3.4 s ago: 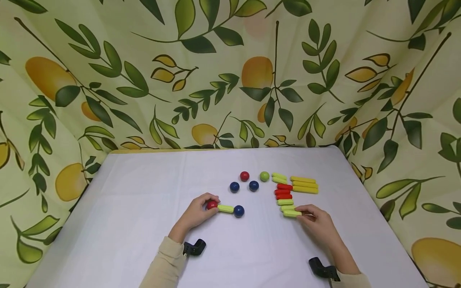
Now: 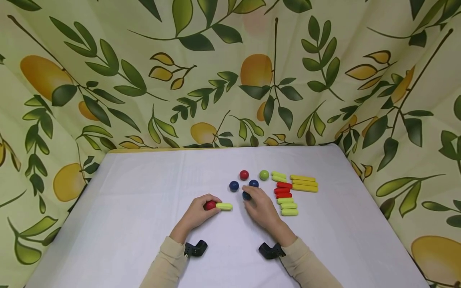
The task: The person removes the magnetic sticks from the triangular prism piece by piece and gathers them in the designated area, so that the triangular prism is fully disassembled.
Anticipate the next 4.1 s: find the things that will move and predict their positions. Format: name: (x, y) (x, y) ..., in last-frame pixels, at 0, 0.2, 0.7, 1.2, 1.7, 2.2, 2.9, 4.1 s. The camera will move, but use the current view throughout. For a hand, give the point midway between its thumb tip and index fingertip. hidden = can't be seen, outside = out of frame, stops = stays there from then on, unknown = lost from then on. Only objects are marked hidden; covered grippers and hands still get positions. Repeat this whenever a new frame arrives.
short lime-green magnetic stick: (224, 206) (225, 207) (224, 207) (226, 210) (228, 209) (233, 206) (289, 216) (296, 217)
right hand: (245, 198) (237, 205) (236, 206) (230, 213) (232, 212) (238, 209) (294, 218) (269, 222)

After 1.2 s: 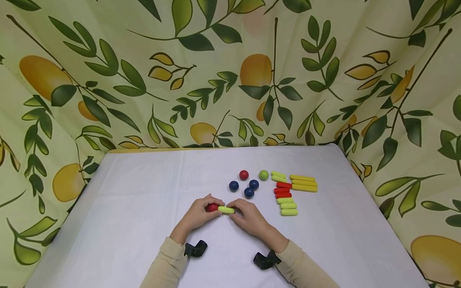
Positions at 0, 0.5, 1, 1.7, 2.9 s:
short lime-green magnetic stick: (226, 210) (228, 209) (233, 206) (289, 216) (295, 217)
right hand: (230, 213) (231, 212) (238, 209) (294, 218) (268, 222)

